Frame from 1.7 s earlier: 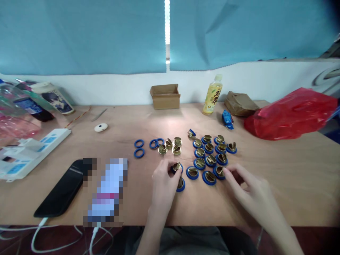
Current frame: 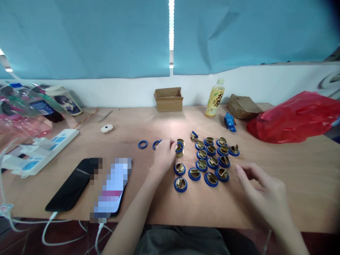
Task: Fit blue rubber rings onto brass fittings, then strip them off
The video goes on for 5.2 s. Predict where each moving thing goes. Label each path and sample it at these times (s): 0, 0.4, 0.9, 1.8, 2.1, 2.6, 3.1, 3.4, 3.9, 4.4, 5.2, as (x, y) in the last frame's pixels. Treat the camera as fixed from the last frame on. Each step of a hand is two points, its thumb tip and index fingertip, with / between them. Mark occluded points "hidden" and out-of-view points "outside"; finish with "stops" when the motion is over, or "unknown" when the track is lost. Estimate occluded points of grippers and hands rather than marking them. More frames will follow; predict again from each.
blue rubber ring: (178, 148) (179, 149) (180, 150) (204, 179) (201, 179) (203, 179) (200, 177) (201, 177) (194, 172) (192, 171) (190, 171)
brass fitting: (180, 152) (180, 152) (181, 152) (205, 181) (203, 181) (203, 182) (201, 183) (201, 182) (194, 175) (192, 175) (190, 176)
left hand: (175, 143)/(176, 147) (176, 145)/(177, 147) (181, 149)/(180, 150) (199, 190)/(208, 186) (196, 189)/(204, 185) (194, 191)/(206, 187) (194, 190)/(204, 185) (194, 190)/(204, 187) (187, 177)/(187, 169) (185, 176)/(188, 170) (181, 173)/(184, 168)
right hand: (237, 169)/(236, 173) (232, 169)/(231, 173) (232, 169)/(231, 173) (211, 186)/(202, 171) (208, 185)/(198, 171) (207, 187)/(197, 174) (206, 183)/(196, 171) (204, 187)/(195, 170) (199, 178)/(192, 166) (197, 179)/(189, 167) (197, 175)/(187, 168)

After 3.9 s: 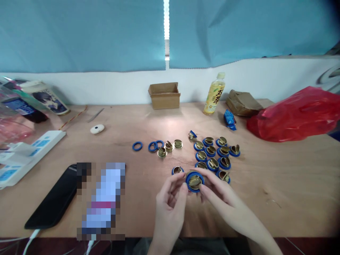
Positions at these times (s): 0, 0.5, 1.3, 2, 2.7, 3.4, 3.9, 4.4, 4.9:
blue rubber ring: (194, 181) (192, 181) (190, 181) (191, 186) (190, 182) (188, 175) (186, 174) (178, 178) (167, 177)
brass fitting: (194, 182) (192, 183) (190, 183) (191, 189) (190, 184) (189, 178) (185, 182) (178, 176) (167, 174)
left hand: (186, 184)/(186, 175) (185, 184)/(187, 176) (180, 180)/(182, 174) (183, 186)/(186, 176) (184, 181)/(186, 175) (183, 182)/(181, 170) (179, 178)/(180, 172) (183, 185)/(174, 167) (172, 179)/(164, 167)
right hand: (200, 186)/(191, 171) (197, 187)/(189, 172) (197, 182)/(186, 173) (196, 183)/(189, 186) (196, 178)/(189, 180) (196, 179)/(188, 171) (197, 181)/(189, 173) (198, 189)/(186, 180) (268, 199)/(269, 198)

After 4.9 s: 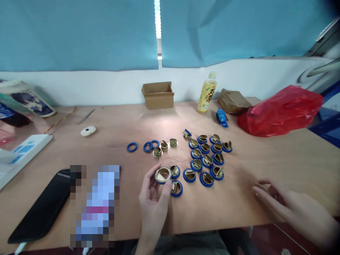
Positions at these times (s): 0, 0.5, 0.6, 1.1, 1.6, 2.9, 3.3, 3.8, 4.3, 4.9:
blue rubber ring: (163, 176) (151, 185) (152, 186) (167, 189) (175, 186) (186, 201) (185, 200) (189, 198) (191, 205) (188, 205)
brass fitting: (163, 174) (151, 183) (152, 184) (167, 187) (176, 183) (185, 201) (184, 200) (189, 202) (191, 209) (188, 208)
left hand: (168, 179)/(160, 167) (154, 189)/(147, 177) (155, 190)/(149, 178) (171, 195)/(162, 176) (178, 192)/(174, 178) (189, 211)/(185, 191) (187, 210)/(185, 190) (180, 195)/(190, 195) (180, 203)/(193, 207) (178, 204)/(189, 208)
right hand: (258, 190)/(259, 189) (233, 188)/(241, 189) (226, 186)/(235, 189) (226, 189)/(239, 202) (196, 194)/(208, 207) (193, 209)/(195, 210) (191, 210)/(193, 208) (194, 215)/(193, 222) (197, 220)/(195, 233) (194, 218)/(193, 231)

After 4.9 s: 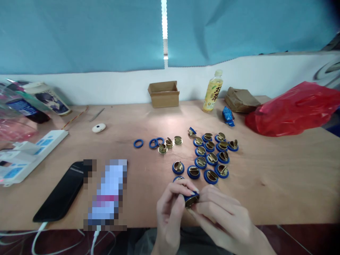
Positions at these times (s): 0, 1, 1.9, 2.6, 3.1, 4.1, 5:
blue rubber ring: (191, 197) (193, 196) (191, 195) (197, 192) (212, 208) hidden hidden
brass fitting: (191, 200) (192, 200) (192, 198) (195, 193) (211, 206) hidden hidden
left hand: (181, 195)/(192, 200) (184, 200)/(194, 202) (183, 193)/(190, 188) (197, 197)/(200, 189) (215, 218)/(211, 192) (198, 210)/(205, 200) (184, 186)/(184, 176)
right hand: (197, 209)/(196, 221) (200, 207)/(201, 224) (199, 205)/(197, 214) (204, 198)/(201, 194) (216, 211)/(218, 207) unknown

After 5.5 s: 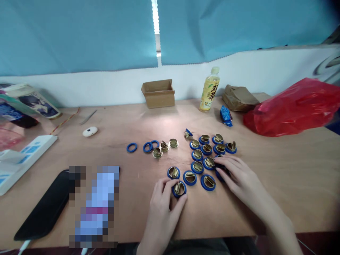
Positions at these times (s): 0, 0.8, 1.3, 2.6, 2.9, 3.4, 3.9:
brass fitting: (157, 153) (157, 153) (157, 153) (160, 160) (154, 162) (151, 184) (152, 189)
left hand: (180, 195)/(180, 183) (182, 196)/(182, 184) (181, 197)/(181, 185) (160, 164)/(164, 158) (155, 165)/(158, 156) (148, 181)/(156, 181) (150, 185)/(158, 184)
right hand: (220, 169)/(213, 163) (214, 168)/(211, 168) (223, 163)/(221, 164) (218, 166)/(217, 167) (220, 167)/(217, 167) (192, 172)/(187, 168) (166, 149)/(166, 146)

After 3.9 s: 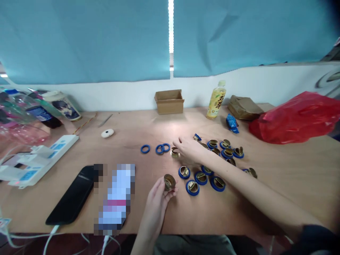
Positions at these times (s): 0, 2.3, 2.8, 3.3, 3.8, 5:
brass fitting: (169, 183) (168, 182) (168, 182) (168, 182) (168, 182) (162, 181)
left hand: (167, 179)/(172, 180) (166, 180)/(171, 179) (166, 180)/(171, 179) (165, 181)/(170, 179) (166, 180)/(171, 178) (160, 179)/(165, 175)
right hand: (178, 150)/(177, 148) (187, 149)/(184, 143) (187, 147)/(184, 144) unknown

